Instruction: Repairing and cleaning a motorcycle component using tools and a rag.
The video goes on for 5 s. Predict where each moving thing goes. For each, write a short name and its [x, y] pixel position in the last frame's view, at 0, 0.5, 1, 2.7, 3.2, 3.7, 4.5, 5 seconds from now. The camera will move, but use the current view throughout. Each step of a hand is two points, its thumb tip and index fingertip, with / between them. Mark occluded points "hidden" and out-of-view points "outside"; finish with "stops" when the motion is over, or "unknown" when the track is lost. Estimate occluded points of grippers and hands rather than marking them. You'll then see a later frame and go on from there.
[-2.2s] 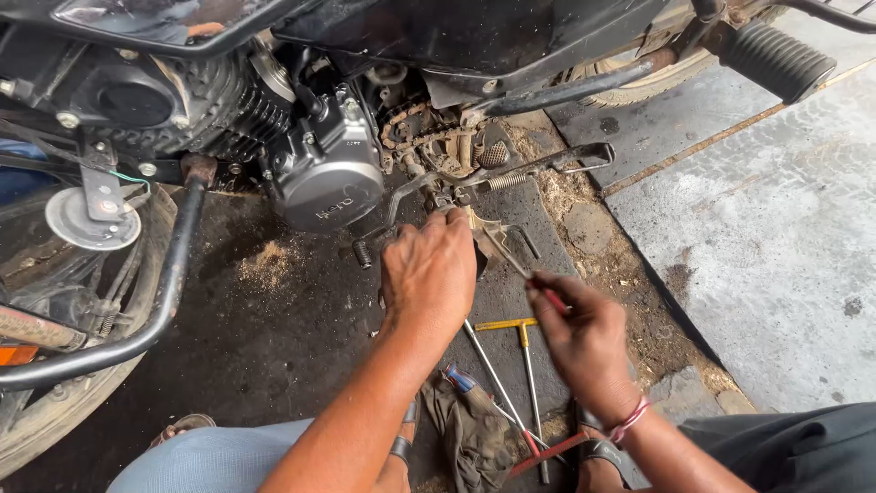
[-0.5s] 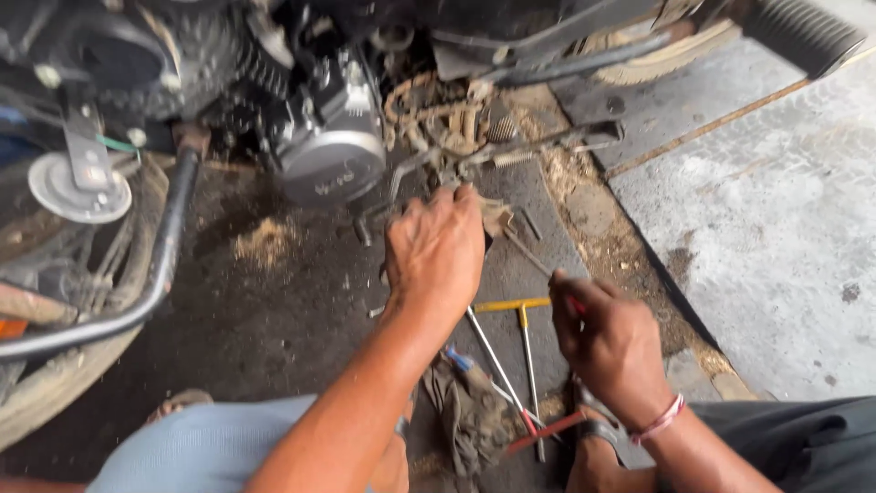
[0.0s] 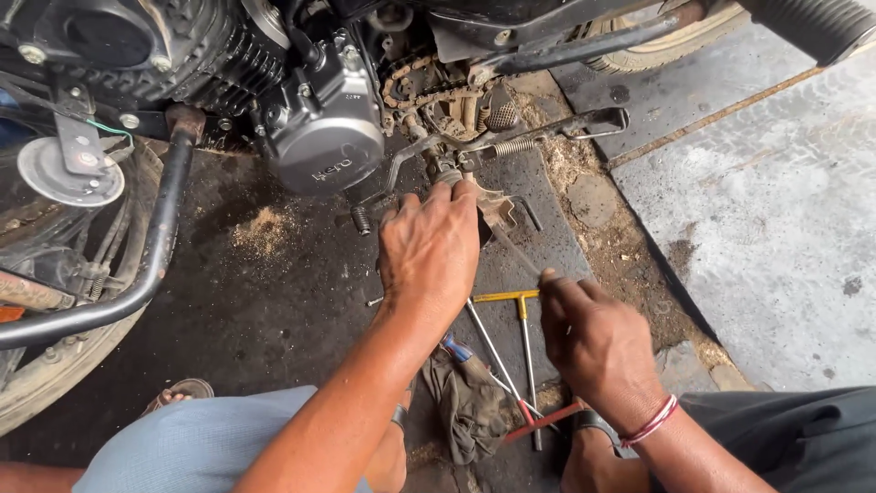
red-handled flat screwdriver: [538, 274] [545, 278] [545, 277] hidden [582, 277] [808, 161] [627, 186] [487, 257]
dark metal sprocket cover: [476, 219] [475, 225] [474, 227] [390, 264] [480, 278] [647, 127] [539, 223] [422, 239]
left hand: [460, 211]/[456, 185] [437, 230]/[442, 203] [443, 231]/[440, 212] [282, 324]/[264, 301] [520, 350]/[534, 274] [462, 361]/[433, 274] [475, 351]/[450, 267] [423, 306]/[397, 222]
right hand: [549, 304]/[544, 278] [551, 298]/[555, 293] [550, 295]/[551, 284] unknown

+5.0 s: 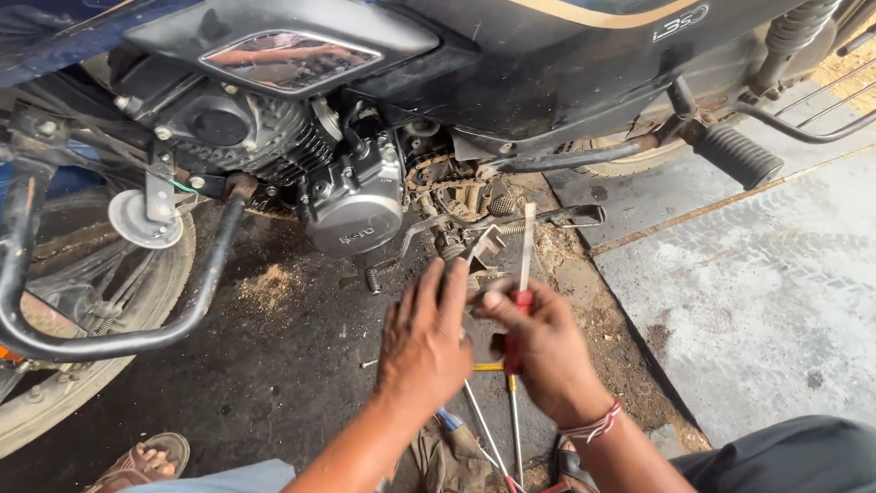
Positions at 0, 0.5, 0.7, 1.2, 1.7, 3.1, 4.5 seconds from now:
red-handled flat screwdriver: [523, 288] [576, 275] [557, 315] [537, 306] [531, 308] [516, 296] [514, 303]
left hand: [461, 330]/[453, 256] [416, 280]/[421, 246] [425, 271]/[426, 237] [447, 275]/[434, 248] [448, 275]/[430, 247] [449, 279]/[431, 251] [443, 284]/[437, 271]
right hand: [495, 293]/[494, 294] [576, 292]/[578, 273] [566, 329]/[571, 312] [540, 325]/[538, 314] [535, 325]/[535, 309] [521, 313]/[523, 305] [529, 312]/[527, 309]

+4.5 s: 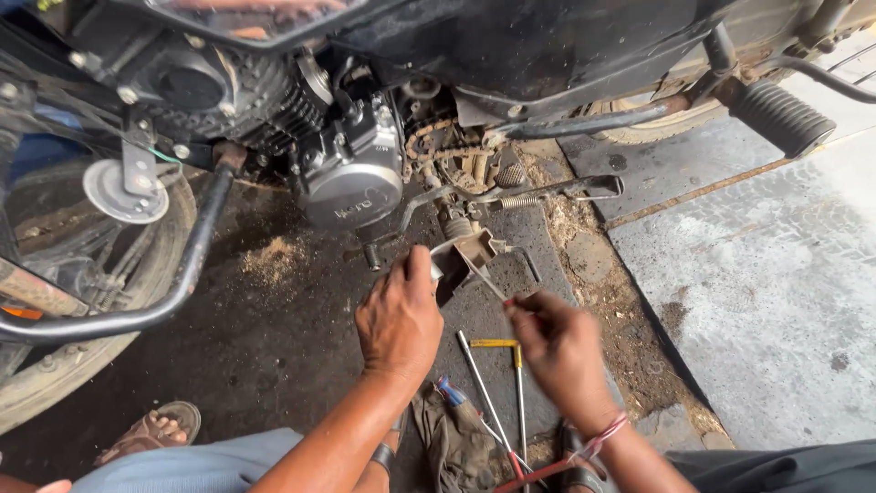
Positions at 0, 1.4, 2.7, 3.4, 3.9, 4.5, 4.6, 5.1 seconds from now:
red-handled flat screwdriver: [505, 300] [511, 298] [507, 297] [493, 310] [516, 307] [516, 315] [524, 307] [518, 302]
left hand: [427, 279]/[420, 265] [423, 288]/[412, 272] [416, 286]/[411, 272] [421, 296]/[414, 279] [430, 298]/[425, 278] [420, 293]/[416, 273] stops
right hand: [521, 311]/[520, 307] [525, 311]/[525, 297] [517, 320]/[502, 312] [500, 321]/[505, 305] [515, 312]/[517, 305] [524, 327]/[528, 310] [523, 328]/[526, 310] [522, 336]/[517, 310]

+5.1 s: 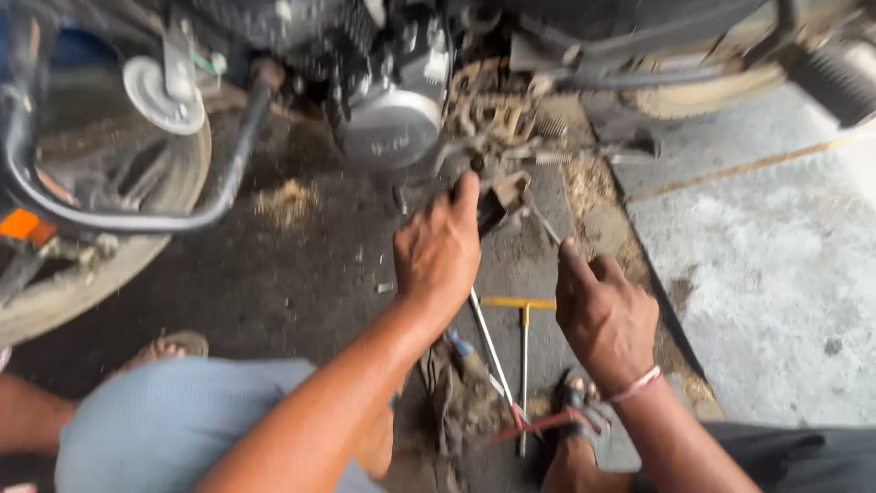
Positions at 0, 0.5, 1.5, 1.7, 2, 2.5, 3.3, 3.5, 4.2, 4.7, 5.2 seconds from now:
red-handled flat screwdriver: [560, 244] [547, 256] [554, 249] [547, 244] [560, 231] [553, 234] [565, 250] [577, 246] [564, 242] stops
dark metal sprocket cover: [489, 208] [484, 201] [492, 201] [490, 194] [485, 198] [481, 200] [493, 213] [499, 205] stops
left hand: [459, 218]/[460, 182] [459, 212]/[458, 187] [462, 206]/[465, 165] [463, 203]/[466, 161] [458, 202]/[460, 169] [462, 206]/[455, 168] [471, 191]/[471, 163] [476, 188]/[476, 159] [494, 194]/[491, 168] [492, 200]/[489, 165] [493, 192]/[489, 159]
right hand: [561, 277]/[557, 252] [554, 272]/[554, 259] [561, 272]/[553, 252] [550, 264]/[545, 254] [557, 255]/[555, 237] [560, 260]/[554, 232] [566, 272]/[565, 265] [570, 262]/[572, 260] [576, 268]/[563, 252] [576, 260]/[571, 245] [576, 262]/[571, 247]

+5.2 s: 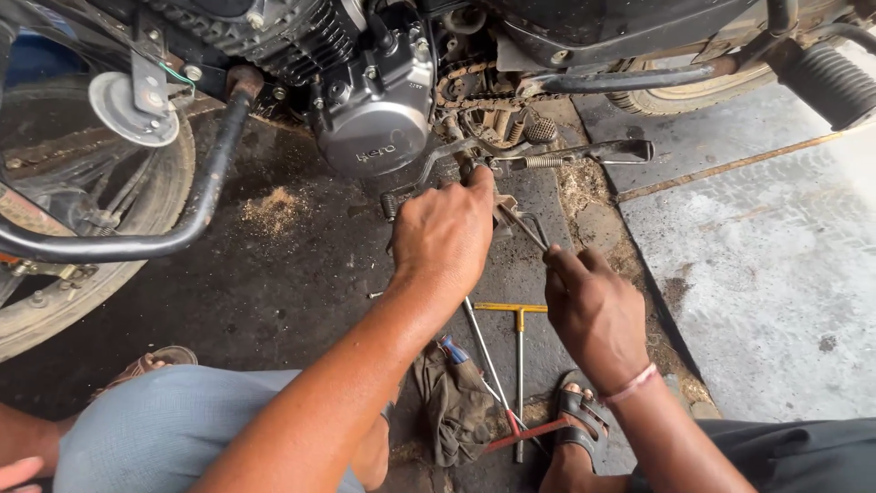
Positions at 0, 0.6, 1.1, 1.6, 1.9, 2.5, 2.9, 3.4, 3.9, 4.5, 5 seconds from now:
red-handled flat screwdriver: [545, 248] [559, 243] [549, 245] [544, 246] [545, 251] [545, 247] [549, 244] [532, 252] [537, 252] [614, 239] [603, 225]
dark metal sprocket cover: [486, 216] [453, 212] [441, 200] [438, 197] [437, 200] [437, 207] [444, 211] [452, 213] [460, 203] [458, 207] [459, 196]
left hand: [473, 206]/[469, 173] [478, 204]/[482, 191] [486, 203]/[481, 194] [482, 200]/[484, 196] [482, 202]/[482, 195] [486, 209]/[482, 190] [470, 204]/[476, 188] [454, 205]/[466, 171] [454, 203]/[460, 170] [466, 204]/[476, 169] [458, 207]/[475, 173]
right hand: [557, 274]/[552, 260] [564, 258]/[568, 248] [553, 259]/[557, 241] [550, 263]/[554, 249] [552, 261]/[554, 247] [551, 264]/[557, 249] [547, 259]/[552, 245] [527, 269]/[531, 254] [548, 264]/[549, 251] [608, 250]/[618, 239] [591, 227]/[603, 217]

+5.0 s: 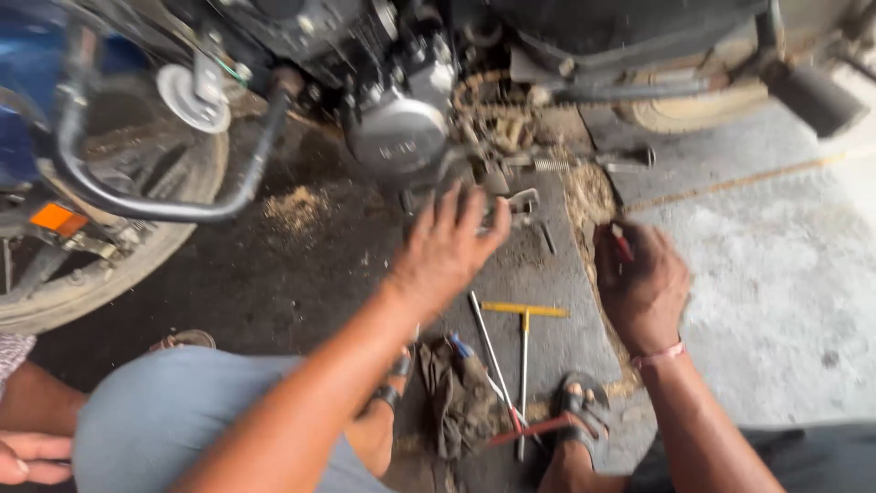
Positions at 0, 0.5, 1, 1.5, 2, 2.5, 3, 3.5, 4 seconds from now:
red-handled flat screwdriver: [616, 233] [605, 229] [564, 264] [542, 268] [527, 273] [544, 256] [552, 260] [549, 273] [564, 270]
dark metal sprocket cover: [482, 203] [475, 177] [472, 234] [478, 234] [468, 235] [480, 216] [494, 214] [494, 220] [515, 213]
left hand: [480, 214]/[498, 182] [448, 207]/[473, 170] [443, 246]/[454, 196] [450, 242]/[459, 198] [450, 255]/[453, 211] [460, 247]/[456, 201] [469, 244]/[470, 199] [470, 246]/[470, 202] [486, 240]/[481, 211]
right hand: [604, 235]/[616, 226] [604, 239]/[615, 232] [571, 276]/[576, 257] [548, 286]/[545, 271] [534, 286]/[534, 280] [550, 277]/[549, 266] [554, 278]/[553, 274] [555, 288]/[556, 275] [574, 289]/[573, 277]

